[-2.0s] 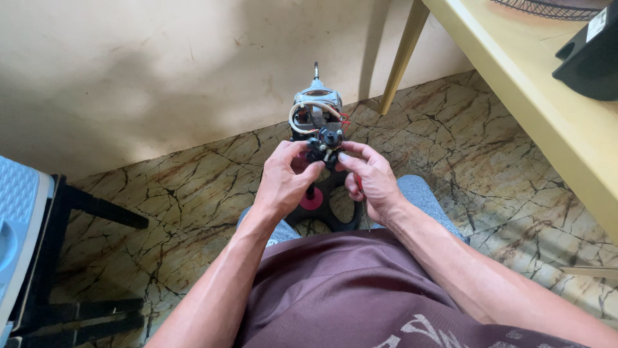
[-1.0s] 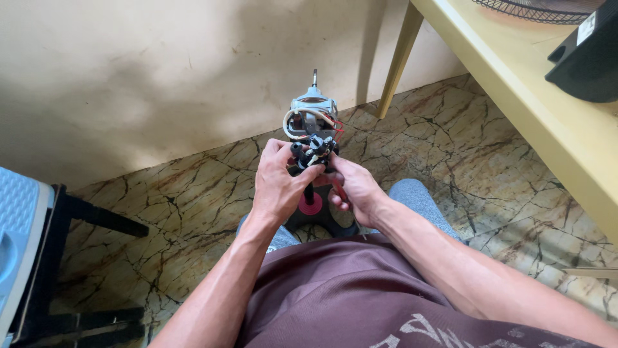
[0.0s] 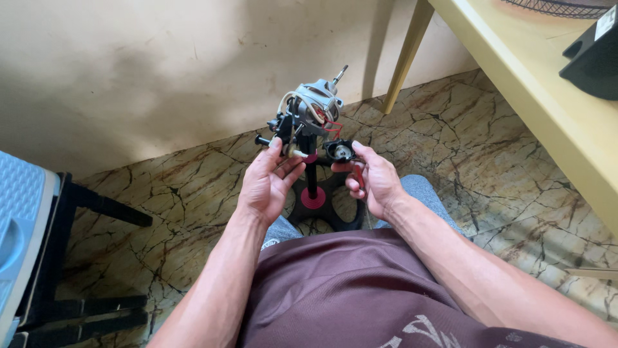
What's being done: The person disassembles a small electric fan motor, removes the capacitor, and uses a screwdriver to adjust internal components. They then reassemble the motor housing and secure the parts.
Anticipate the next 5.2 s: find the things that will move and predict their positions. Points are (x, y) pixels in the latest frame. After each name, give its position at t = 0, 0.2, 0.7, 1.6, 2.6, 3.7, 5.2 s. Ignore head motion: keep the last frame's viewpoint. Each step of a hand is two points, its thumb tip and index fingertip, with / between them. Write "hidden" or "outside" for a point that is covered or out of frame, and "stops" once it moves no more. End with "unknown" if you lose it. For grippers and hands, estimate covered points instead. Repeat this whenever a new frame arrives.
black gearbox cover with gear shaft: (284, 134) (281, 140) (291, 143) stops
black gearbox housing: (339, 152) (346, 147) (334, 152) (332, 146) (337, 154) (320, 156) (332, 164)
red-handled screwdriver: (360, 179) (367, 175) (360, 183) (359, 178) (362, 188) (348, 204) (354, 209)
left hand: (274, 143)/(283, 147) (272, 149)/(280, 150) (285, 155)/(293, 146) (285, 152)/(301, 150) (306, 170)/(295, 165) (335, 160)/(307, 140) (352, 179)/(320, 158)
right hand: (359, 143)/(341, 154) (365, 138)/(348, 151) (353, 149)/(342, 153) (343, 155)/(338, 152) (348, 169)/(343, 157) (333, 156)/(335, 167) (336, 162)/(326, 162)

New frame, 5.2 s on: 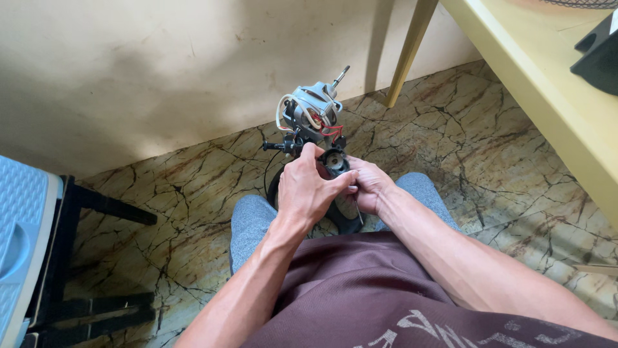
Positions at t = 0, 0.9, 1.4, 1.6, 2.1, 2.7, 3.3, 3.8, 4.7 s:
black gearbox housing: (334, 161) (347, 157) (364, 138) (364, 137) (367, 131) (369, 129) (363, 135) (364, 135) (348, 147)
red-handled screwdriver: (357, 207) (363, 209) (372, 173) (374, 172) (381, 169) (382, 167) (377, 172) stops
black capacitor with red wires: (340, 143) (340, 143) (340, 143) (339, 138) (348, 139) (331, 162) (320, 168) (324, 166) hidden
left hand: (354, 177)/(321, 155) (358, 178)/(330, 143) (340, 163)/(325, 140) (343, 143)/(331, 130) (352, 149)/(339, 139) (328, 160)/(327, 158) (308, 155)/(317, 161) (313, 158)/(323, 160) (347, 162)/(336, 144)
right hand: (338, 158)/(328, 159) (352, 155)/(341, 162) (393, 127)/(359, 144) (381, 129)/(359, 141) (388, 119)/(363, 139) (390, 113)/(362, 140) (386, 122)/(358, 146) (397, 125)/(362, 147) (366, 139)/(364, 151)

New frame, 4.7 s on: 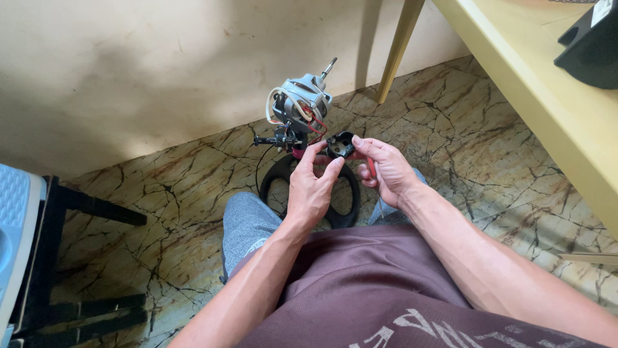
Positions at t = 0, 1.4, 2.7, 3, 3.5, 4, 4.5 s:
black gearbox housing: (341, 145) (348, 135) (355, 132) (356, 130) (348, 134) (342, 141) (332, 144)
red-handled screwdriver: (373, 171) (368, 141) (389, 144) (389, 145) (375, 148) (369, 160) (365, 160)
left hand: (340, 160)/(329, 142) (338, 141)/(333, 117) (348, 136)/(347, 121) (348, 133)/(348, 118) (344, 139)/(341, 128) (334, 149)/(331, 142) (345, 158)/(321, 131)
right hand: (359, 137)/(356, 149) (350, 104)/(346, 115) (376, 102)/(366, 114) (380, 103)/(369, 118) (365, 112)/(360, 126) (360, 124)/(352, 137) (357, 128)/(351, 141)

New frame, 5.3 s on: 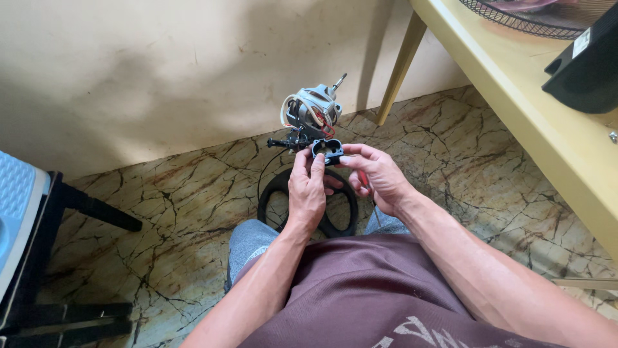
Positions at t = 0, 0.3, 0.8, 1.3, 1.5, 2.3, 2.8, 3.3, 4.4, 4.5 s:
black gearbox cover with gear shaft: (294, 141) (294, 141) (294, 141) (286, 136) (285, 137) (296, 145) (304, 143) (311, 144) (315, 147) (315, 148)
black gearbox housing: (327, 152) (327, 154) (343, 148) (360, 145) stops
red-handled screwdriver: (364, 181) (362, 182) (374, 174) (387, 176) (384, 174) (370, 165) (359, 159) stops
left hand: (321, 156)/(322, 148) (321, 158)/(321, 147) (321, 162)/(319, 147) (296, 140)/(256, 136) (298, 141)/(261, 124) (273, 132)/(297, 140) (277, 131)/(309, 140) (286, 133)/(311, 145) (302, 136)/(309, 140) (304, 135)/(309, 141)
right hand: (347, 159)/(342, 150) (342, 160)/(341, 151) (359, 149)/(355, 144) (383, 144)/(379, 152) (367, 147)/(368, 156) (328, 144)/(324, 146) (331, 149)/(333, 147) (343, 146)/(343, 143) (345, 156)/(348, 153) (345, 153)/(348, 151)

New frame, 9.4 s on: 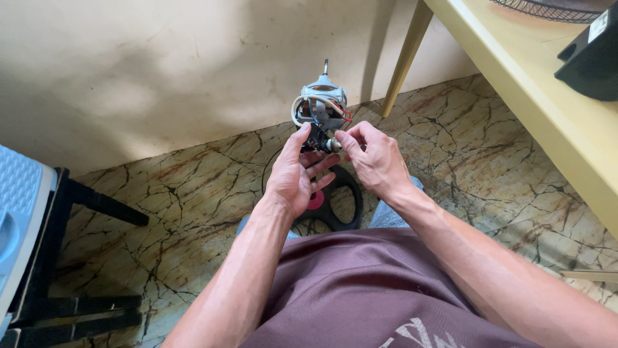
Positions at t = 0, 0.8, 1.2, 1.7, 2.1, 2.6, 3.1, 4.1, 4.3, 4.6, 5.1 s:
black gearbox cover with gear shaft: (319, 139) (313, 132) (309, 132) (304, 131) (301, 131) (295, 130) (295, 130) (302, 138) (305, 137) (308, 134) (309, 133)
black gearbox housing: hidden hidden (361, 137) (358, 139) (357, 139) (356, 140) (356, 138) (360, 139) (362, 138) (357, 138) (336, 150)
red-handled screwdriver: hidden hidden hidden (379, 168) (377, 170) (376, 171) (377, 170) (379, 175) (380, 175) (377, 170) (361, 175)
left hand: (303, 127)/(321, 139) (287, 122)/(312, 128) (284, 121)/(306, 126) (277, 123)/(304, 128) (274, 122)/(301, 127) (267, 124)/(308, 131) (268, 124)/(309, 132) (279, 133)/(302, 137) (282, 132)/(300, 133) (287, 130)/(305, 135) (290, 125)/(299, 134)
right hand: (339, 136)/(345, 141) (334, 135)/(341, 133) (373, 126)/(371, 134) (374, 127)/(360, 148) (371, 128)/(358, 150) (376, 128)/(358, 152) (376, 126)/(358, 151) (386, 132)/(363, 152) (388, 130)/(365, 149) (384, 127)/(368, 141) (353, 137)/(343, 153)

